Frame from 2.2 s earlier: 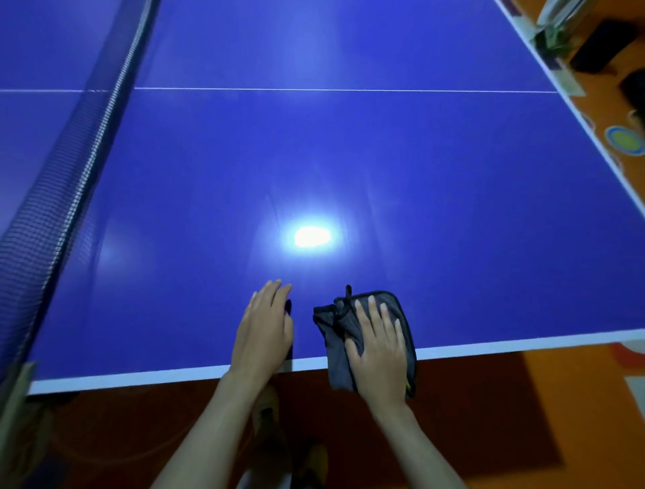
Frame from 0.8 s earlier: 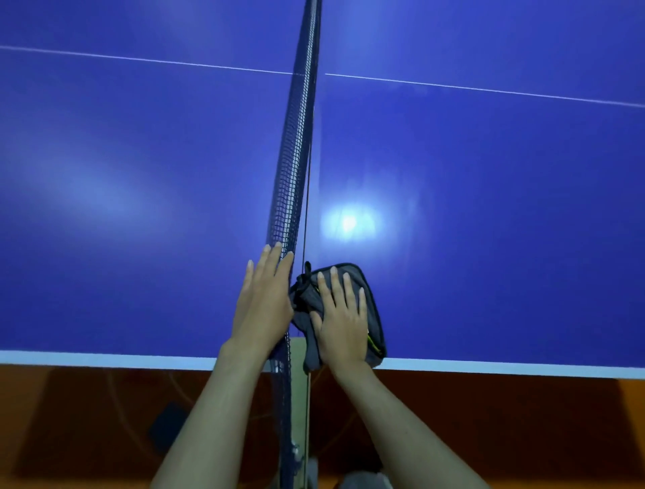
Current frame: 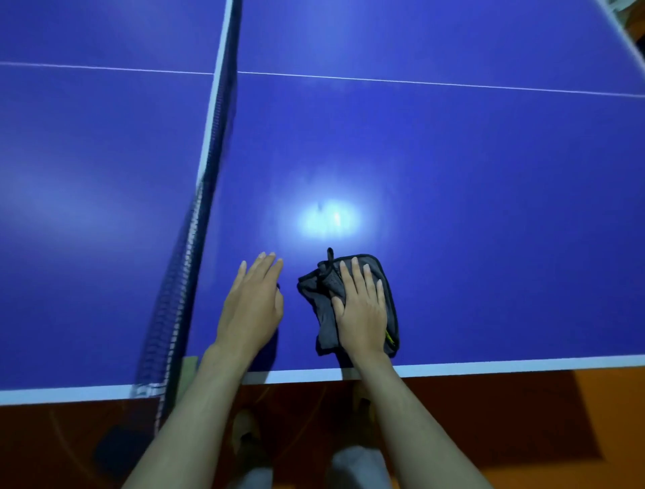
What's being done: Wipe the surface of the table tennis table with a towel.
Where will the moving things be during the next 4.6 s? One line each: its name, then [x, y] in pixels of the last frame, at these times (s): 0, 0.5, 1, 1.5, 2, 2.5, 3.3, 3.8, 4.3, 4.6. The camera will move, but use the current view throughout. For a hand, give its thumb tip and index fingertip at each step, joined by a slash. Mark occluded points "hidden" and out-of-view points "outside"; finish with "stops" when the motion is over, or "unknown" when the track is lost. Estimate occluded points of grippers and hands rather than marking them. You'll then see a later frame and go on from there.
dark gray towel: [352, 303] [498, 293] [513, 266] [380, 254] [231, 266] [262, 228] [482, 210] [483, 188] [353, 183] [267, 184]
left hand: [273, 284]/[275, 253] [397, 261]/[396, 236] [395, 258]/[395, 236] [286, 246]/[284, 226] [187, 232]/[184, 207] [203, 224]/[205, 200] [393, 194]/[397, 170] [386, 183]/[391, 160] [278, 161]/[277, 145] [212, 156]/[214, 142]
right hand: [336, 295]/[349, 261] [481, 284]/[494, 254] [495, 256]/[511, 231] [363, 250]/[375, 218] [209, 260]/[226, 226] [248, 223]/[255, 192] [470, 202]/[481, 179] [468, 178]/[480, 157] [335, 175]/[350, 150] [249, 178]/[264, 150]

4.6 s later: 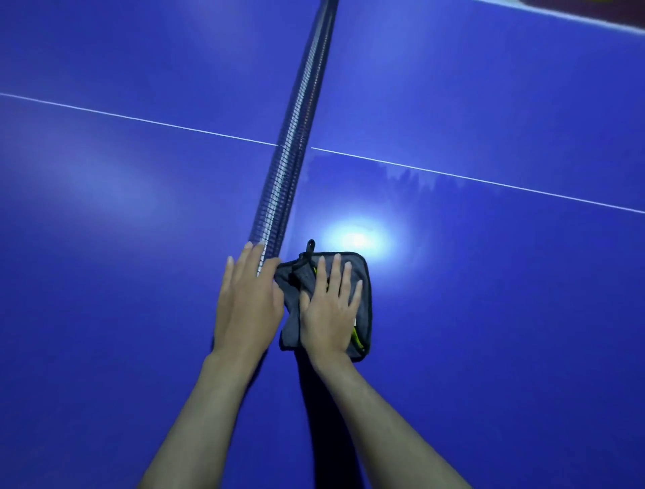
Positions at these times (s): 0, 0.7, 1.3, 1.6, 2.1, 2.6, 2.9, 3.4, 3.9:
dark gray towel: [324, 303] [395, 269] [580, 312] [602, 292] [556, 231] [444, 210] [365, 191] [320, 230] [308, 345]
left hand: [268, 284]/[273, 261] [335, 269]/[342, 249] [485, 274]/[491, 259] [497, 268]/[501, 253] [452, 253]/[455, 237] [345, 228]/[349, 211] [282, 218]/[282, 195] [251, 252]/[251, 211] [232, 330]/[241, 284]
right hand: [303, 292]/[327, 260] [383, 257]/[392, 231] [566, 299]/[582, 273] [586, 277]/[602, 254] [545, 215]/[559, 197] [431, 194]/[445, 174] [352, 178]/[360, 157] [300, 227]/[298, 201] [287, 343]/[278, 313]

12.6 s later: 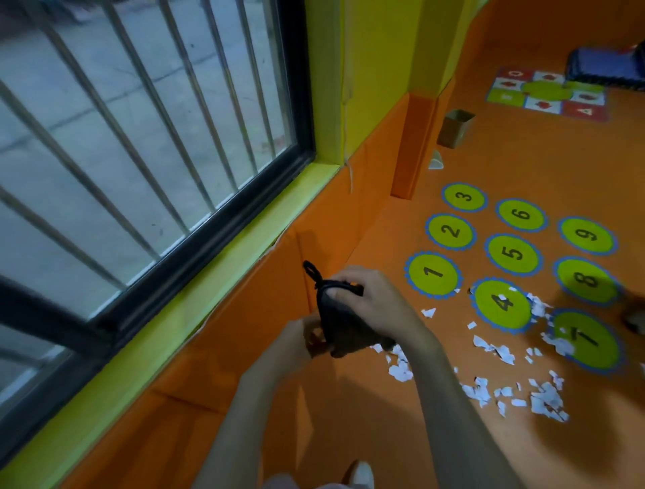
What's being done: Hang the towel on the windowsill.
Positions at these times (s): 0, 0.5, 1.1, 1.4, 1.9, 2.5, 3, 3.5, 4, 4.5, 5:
dark gray towel: [348, 318] [313, 260] [288, 227] [286, 224] [278, 236] [244, 244] [233, 245] [230, 248] [245, 258] stops
right hand: [330, 286]/[325, 287] [315, 200]/[312, 205] [316, 172]/[317, 179] [302, 174]/[303, 176] [264, 227]/[256, 224] [239, 235]/[232, 230] [228, 211]/[232, 200] [240, 219]/[230, 222] [257, 246]/[244, 240] [252, 244]/[242, 237] [250, 240]/[240, 235]

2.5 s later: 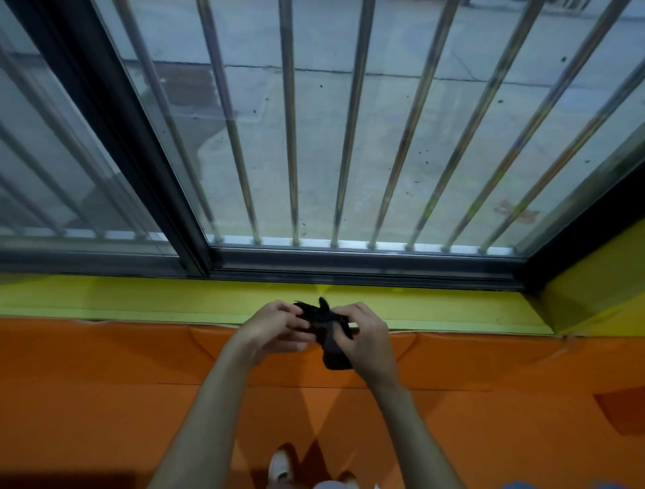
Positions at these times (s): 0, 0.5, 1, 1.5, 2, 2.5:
dark gray towel: [330, 333] [314, 327] [324, 313] [343, 316] [340, 312] [342, 309]
left hand: [302, 324]/[304, 314] [279, 308]/[279, 310] [286, 294]/[281, 292] [316, 318]/[317, 296] [313, 315]/[313, 292] [317, 308]/[312, 285]
right hand: [334, 322]/[332, 311] [345, 295]/[358, 291] [364, 296]/[351, 290] [365, 317]/[363, 298] [364, 310]/[365, 292] [367, 305]/[365, 289]

